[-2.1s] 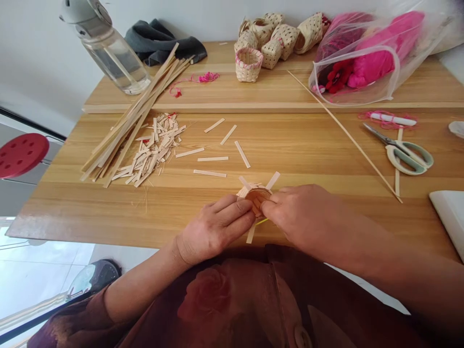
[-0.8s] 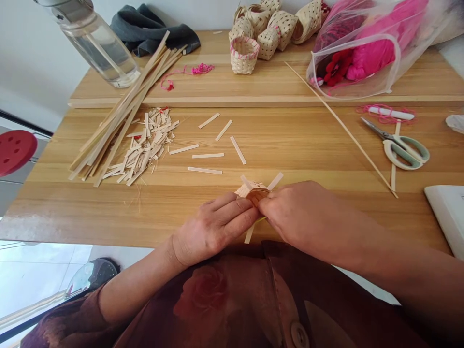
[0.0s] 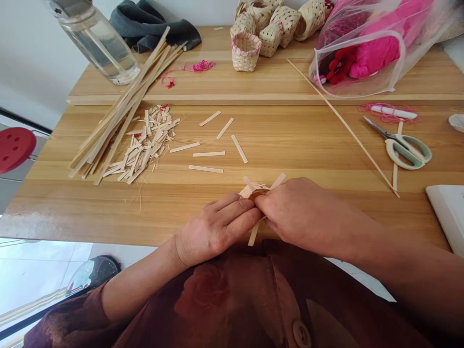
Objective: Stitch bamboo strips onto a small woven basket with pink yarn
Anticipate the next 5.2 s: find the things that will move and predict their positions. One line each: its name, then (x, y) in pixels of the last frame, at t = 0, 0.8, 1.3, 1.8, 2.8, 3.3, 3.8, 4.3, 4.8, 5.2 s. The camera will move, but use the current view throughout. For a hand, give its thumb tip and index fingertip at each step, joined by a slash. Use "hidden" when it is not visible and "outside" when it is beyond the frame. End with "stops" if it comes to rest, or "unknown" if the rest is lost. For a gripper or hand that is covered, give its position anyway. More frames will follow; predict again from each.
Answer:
small woven basket with protruding strips: (255, 195) (258, 197) (261, 199) (262, 201) (268, 207) (270, 211) (270, 210) (269, 208) (267, 204) (249, 194)
yellow needle threaded with pink yarn: (262, 219) (266, 222) (271, 224) (269, 229) (280, 229) (282, 232) (282, 230) (286, 232) (285, 226) (331, 162)
left hand: (251, 222)/(263, 216) (255, 224)/(265, 220) (259, 229)/(267, 220) (259, 229)/(265, 225) (265, 238)/(271, 233) (264, 241)/(270, 233) (266, 238)/(270, 231) (264, 230)/(263, 229) (261, 223)/(266, 218) (235, 203)/(241, 205)
right hand: (270, 207)/(268, 215) (274, 209)/(270, 217) (273, 213)/(269, 216) (279, 214)/(276, 222) (277, 228)/(278, 226) (279, 228)/(283, 230) (278, 228)/(280, 235) (287, 233)/(287, 245) (283, 227)/(269, 206) (312, 168)/(301, 171)

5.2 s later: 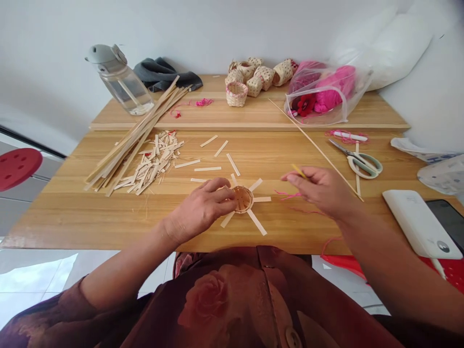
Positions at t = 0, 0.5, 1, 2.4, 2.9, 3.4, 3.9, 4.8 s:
small woven basket with protruding strips: (241, 199) (240, 198) (239, 193) (240, 191) (241, 191) (241, 189) (239, 186) (242, 191)
yellow needle threaded with pink yarn: (299, 172) (254, 177) (252, 181) (251, 198) (253, 200) (254, 199) (272, 150) (250, 186)
left hand: (230, 206)/(235, 209) (230, 201)/(233, 199) (231, 195)/(244, 198) (239, 205)/(241, 204) (239, 205)/(245, 203) (240, 201)/(250, 200) (241, 197)/(248, 196) (241, 205)/(245, 202)
right hand: (286, 177)/(281, 180) (248, 187)/(253, 187) (243, 190)/(240, 183) (245, 203)/(248, 201) (247, 202)/(250, 201) (246, 201)/(249, 200) (276, 167)/(266, 166) (249, 203)/(247, 201)

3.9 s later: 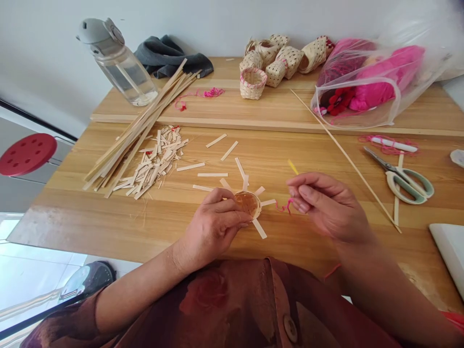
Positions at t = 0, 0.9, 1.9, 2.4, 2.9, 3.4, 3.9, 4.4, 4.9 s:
small woven basket with protruding strips: (246, 206) (249, 211) (246, 204) (245, 205) (244, 203) (244, 203) (245, 203) (285, 176) (290, 171)
yellow needle threaded with pink yarn: (294, 168) (260, 204) (259, 199) (258, 198) (255, 198) (253, 197) (255, 198) (301, 168) (306, 166)
left hand: (248, 220)/(257, 220) (247, 231)/(252, 226) (239, 222)/(253, 219) (241, 221)/(245, 220) (244, 218)/(242, 220) (241, 219)/(238, 221) (251, 221)/(243, 219) (211, 163)/(215, 163) (180, 164)/(184, 162)
right hand: (296, 191)/(283, 187) (257, 225)/(254, 222) (256, 219)/(256, 219) (255, 218)/(255, 219) (255, 218)/(253, 217) (252, 218)/(252, 218) (253, 219)/(250, 220) (293, 188)/(291, 189) (295, 184)/(297, 184)

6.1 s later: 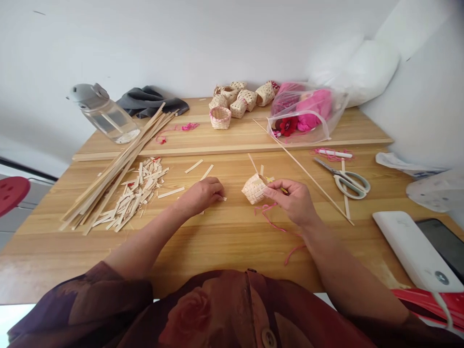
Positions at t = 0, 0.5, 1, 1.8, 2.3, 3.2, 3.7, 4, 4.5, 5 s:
small woven basket with protruding strips: (254, 189) (262, 183) (258, 186) (253, 194) (251, 198) (248, 197) (250, 199) (252, 199) (250, 197) (246, 197)
short flat bamboo strip: (223, 197) (225, 200) (236, 227) (248, 208) (246, 207) (234, 205) (247, 205) (252, 210) (250, 210) (248, 209)
left hand: (222, 195)/(222, 198) (226, 201)/(227, 203) (238, 226)/(233, 227) (247, 210)/(250, 209) (252, 202)/(250, 203) (240, 196)/(235, 192) (245, 206)/(243, 205) (253, 208)/(253, 211) (248, 206)/(252, 205) (244, 207)/(247, 208)
right hand: (263, 189)/(266, 192) (274, 183)/(276, 185) (268, 184)/(272, 186) (253, 201)/(258, 204) (253, 203)/(254, 206) (254, 202)/(256, 205) (253, 204)/(255, 206) (253, 207)/(253, 210) (257, 209)/(250, 211) (255, 207)/(252, 207)

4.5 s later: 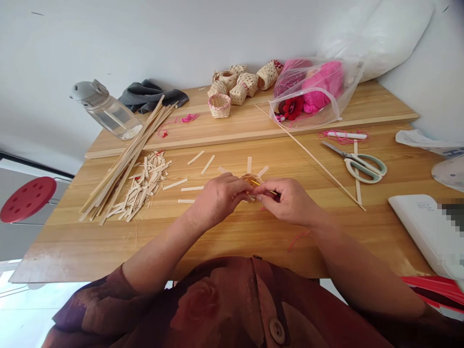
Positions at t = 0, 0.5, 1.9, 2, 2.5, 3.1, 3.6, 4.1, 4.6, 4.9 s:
small woven basket with protruding strips: (251, 185) (247, 184) (243, 184) (243, 184) (241, 183) (242, 184) (241, 184) (238, 183) (239, 188) (241, 191)
short flat bamboo strip: (252, 197) (250, 197) (247, 196) (246, 196) (246, 194) (247, 195) (245, 196) (242, 192) (237, 187) (238, 189)
left hand: (249, 193)/(253, 192) (245, 195)/(248, 196) (239, 198)/(247, 193) (240, 198)/(246, 193) (241, 196)/(245, 194) (242, 197)/(247, 194) (240, 196)/(246, 195) (239, 193)/(241, 195) (237, 191)/(236, 190) (238, 192)/(237, 193)
right hand: (258, 196)/(252, 199) (257, 195)/(253, 195) (253, 195)/(249, 195) (253, 195)/(249, 196) (255, 193)/(247, 187) (255, 195)/(250, 193) (253, 195)/(248, 194) (251, 195)/(244, 186) (251, 195)/(242, 181) (247, 197)/(244, 182)

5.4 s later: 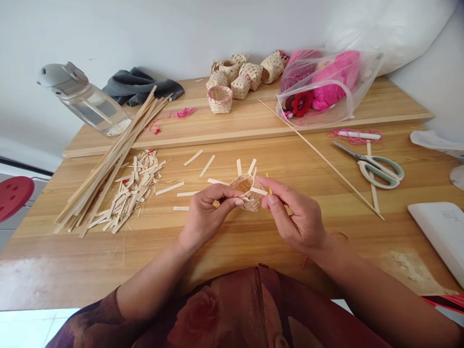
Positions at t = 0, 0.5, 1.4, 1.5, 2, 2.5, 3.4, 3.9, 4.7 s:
small woven basket with protruding strips: (246, 191) (237, 181) (238, 181) (237, 182) (238, 182) (239, 184) stops
yellow needle threaded with pink yarn: (269, 184) (253, 199) (252, 202) (253, 202) (252, 204) (253, 200) (252, 203) (252, 211) (256, 209)
left hand: (245, 200)/(243, 198) (239, 198)/(240, 195) (236, 204)/(245, 197) (237, 204)/(245, 197) (233, 211)/(245, 199) (239, 196)/(238, 194) (242, 204)/(243, 199) (231, 216)/(245, 204) (233, 214)/(245, 204)
right hand: (272, 200)/(261, 177) (261, 210)/(257, 208) (256, 206)/(256, 213) (255, 206)/(256, 214) (254, 208)/(259, 214) (256, 206)/(257, 213) (256, 207)/(257, 215) stops

